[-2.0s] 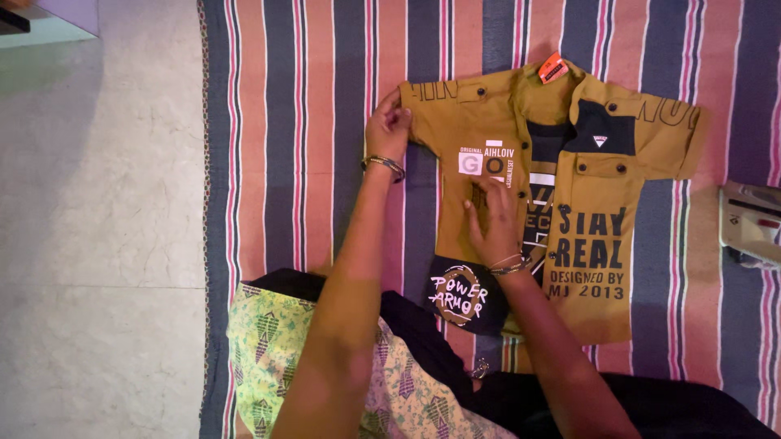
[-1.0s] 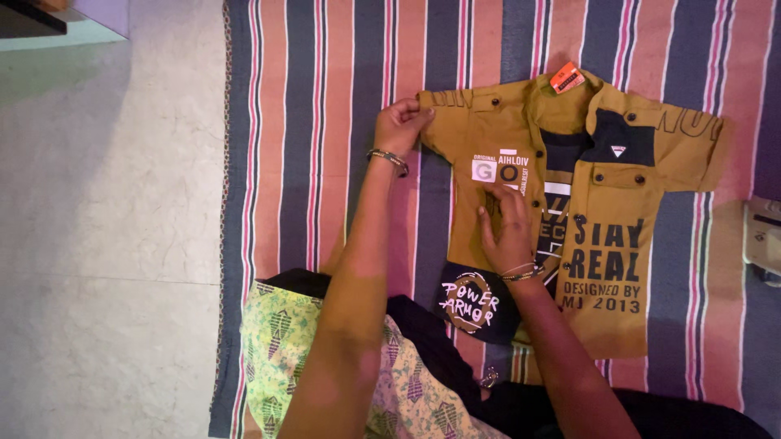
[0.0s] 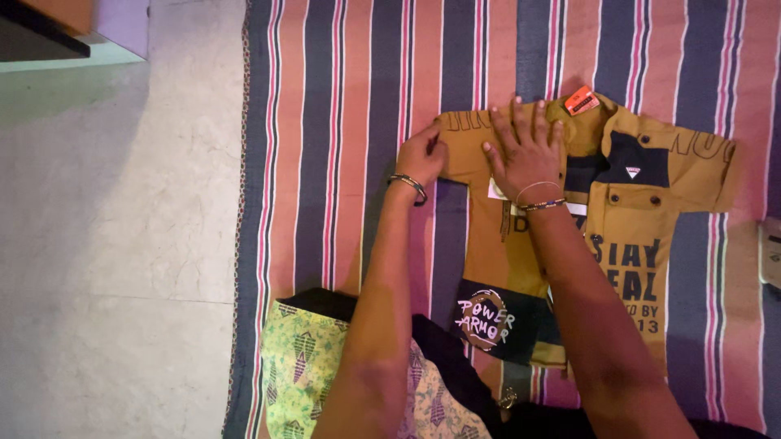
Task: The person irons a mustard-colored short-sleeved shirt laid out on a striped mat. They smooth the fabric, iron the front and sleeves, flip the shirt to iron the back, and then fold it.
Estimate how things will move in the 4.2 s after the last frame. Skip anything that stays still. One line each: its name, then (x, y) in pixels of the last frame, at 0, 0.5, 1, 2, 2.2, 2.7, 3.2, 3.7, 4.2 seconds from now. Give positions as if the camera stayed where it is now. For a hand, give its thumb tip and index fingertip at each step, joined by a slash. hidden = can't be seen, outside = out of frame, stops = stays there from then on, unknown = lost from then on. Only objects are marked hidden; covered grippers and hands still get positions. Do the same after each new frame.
mustard short-sleeved shirt: (571, 229) (570, 226) (570, 245) stops
corded clothes iron: (771, 254) (771, 254) (771, 254) (771, 254) (771, 254) outside (480, 194) (450, 177) (443, 197)
left hand: (437, 142)/(435, 121) (434, 144)/(428, 117) (470, 152)/(453, 118) (430, 151)/(423, 119) (412, 144)/(412, 121) (370, 203)/(378, 199) (362, 194)/(367, 190) (369, 190)/(378, 186) (375, 192)/(369, 181)
right hand: (486, 144)/(495, 103) (484, 142)/(492, 102) (482, 138)/(493, 92) (761, 321)/(773, 320) outside outside (495, 184)/(505, 189) (439, 154)/(466, 151) (430, 170)/(454, 172)

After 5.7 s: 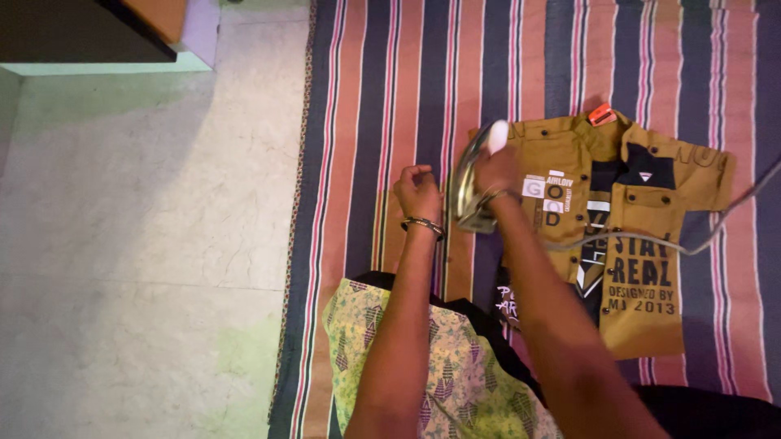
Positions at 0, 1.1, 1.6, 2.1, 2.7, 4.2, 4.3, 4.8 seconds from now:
corded clothes iron: (482, 176) (488, 176) (494, 175) (493, 171) (498, 161) (491, 176) (494, 166) (486, 172)
right hand: (484, 146)/(502, 151) (499, 134)/(511, 140) (499, 135)/(515, 140) (498, 136)/(514, 140) (506, 127)/(516, 136) (493, 147)/(510, 152) (494, 134)/(511, 141) (488, 142)/(506, 141)

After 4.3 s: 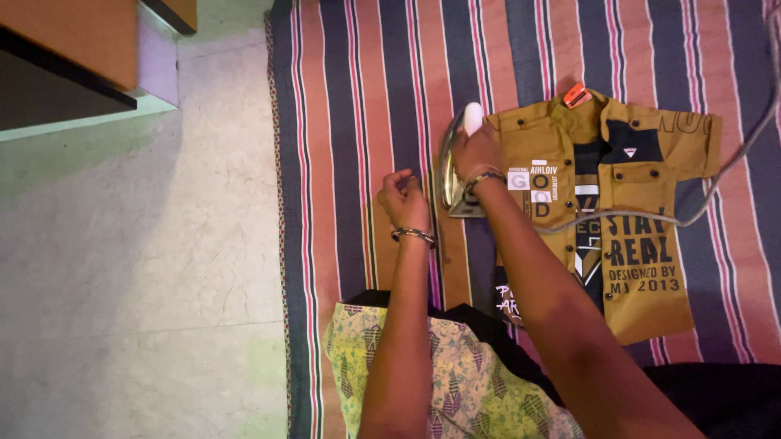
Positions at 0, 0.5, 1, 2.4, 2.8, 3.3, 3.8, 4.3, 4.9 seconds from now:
corded clothes iron: (467, 161) (460, 169) (468, 177) (518, 194) (535, 171) (538, 162) (545, 174) (541, 185) (512, 200)
left hand: (412, 178)/(408, 173) (408, 177)/(393, 170) (407, 178)/(393, 173) (410, 169)/(393, 166) (483, 195)/(475, 160) (475, 198)/(473, 168) (459, 131)/(449, 132) (461, 134)/(446, 138) (453, 149)/(448, 150)
right hand: (461, 130)/(480, 134) (456, 140)/(475, 135) (464, 153)/(480, 146) (530, 158)/(529, 175) (547, 135)/(557, 148) (548, 124)/(558, 138) (551, 139)/(563, 150) (548, 152)/(560, 164) (507, 175)/(523, 177)

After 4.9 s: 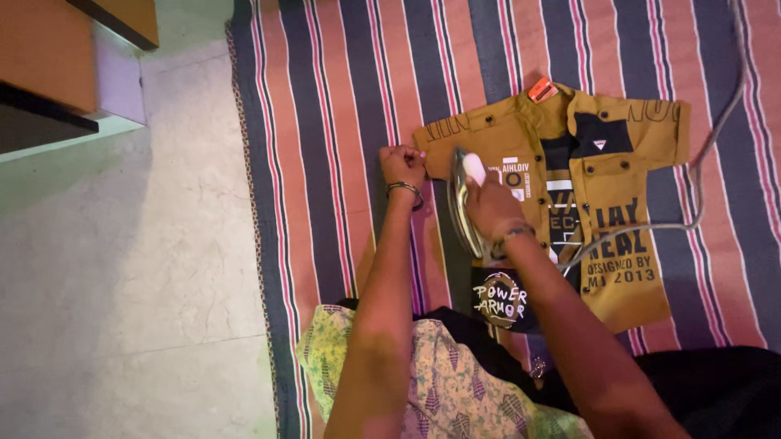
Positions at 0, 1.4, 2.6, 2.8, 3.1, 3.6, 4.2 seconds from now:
mustard short-sleeved shirt: (560, 210) (560, 210) (560, 210) (560, 210) (558, 225) (557, 225) (591, 350)
corded clothes iron: (478, 205) (499, 188) outside outside outside outside outside
left hand: (421, 155)/(415, 157) (440, 179)/(422, 151) (476, 271)/(465, 269) (484, 276)/(472, 274) (490, 279)/(476, 273) (498, 289)/(481, 279) (515, 428)/(492, 354)
right hand: (470, 182)/(488, 182) (501, 163)/(515, 167) outside outside outside (672, 299)/(717, 297) outside/(768, 427)

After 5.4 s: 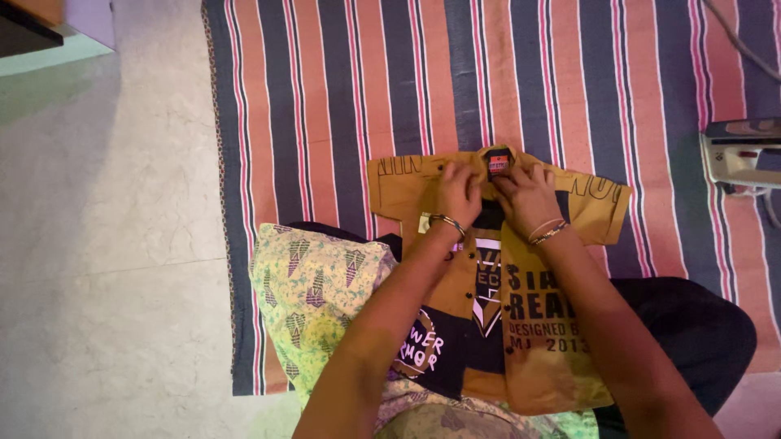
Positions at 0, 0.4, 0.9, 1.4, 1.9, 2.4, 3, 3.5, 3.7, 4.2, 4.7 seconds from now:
corded clothes iron: (744, 154) (744, 154) (744, 154) (744, 154) (744, 154) (744, 154) (744, 154) (744, 154) (744, 154) (744, 154) (688, 143)
left hand: (475, 180)/(474, 173) (488, 189)/(478, 174) (463, 178)/(469, 148) (474, 158)/(481, 152) (483, 152)/(484, 143) (463, 162)/(465, 147) (455, 188)/(464, 160) (482, 187)/(491, 170) (503, 154)/(498, 154) (501, 146)/(499, 146) (481, 191)/(473, 175)
right hand: (499, 192)/(496, 180) (518, 169)/(519, 163) (516, 192)/(532, 162) (527, 168)/(533, 164) (520, 169)/(527, 164) (531, 167)/(535, 155) (516, 146)/(522, 142) (498, 211)/(505, 174) (516, 208)/(530, 175) (758, 185)/outside (713, 136)/(740, 127)

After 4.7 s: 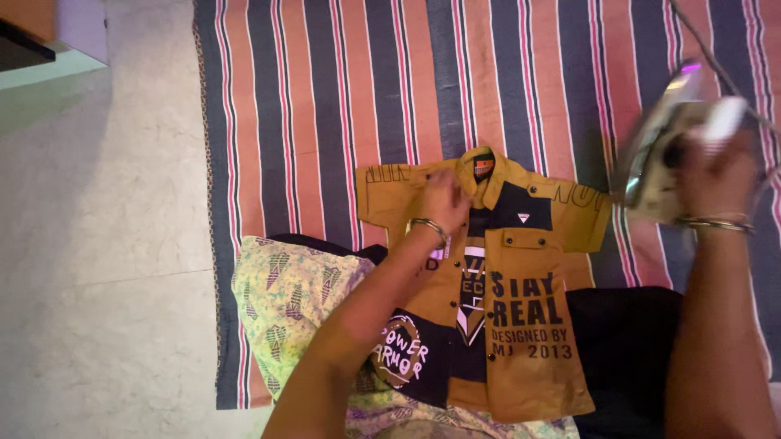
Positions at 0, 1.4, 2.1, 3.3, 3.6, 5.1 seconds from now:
corded clothes iron: (674, 144) (580, 194) (519, 208) (568, 164) (547, 188) (557, 180)
left hand: (463, 194)/(455, 178) (472, 157)/(484, 155) (415, 253)/(404, 168) (451, 250)/(469, 207) (455, 231)/(465, 215) (469, 207)/(478, 190)
right hand: (687, 137)/(714, 128) (568, 187)/(601, 178) (499, 205)/(501, 168) (555, 161)/(579, 142) (539, 197)/(552, 177) (543, 184)/(568, 163)

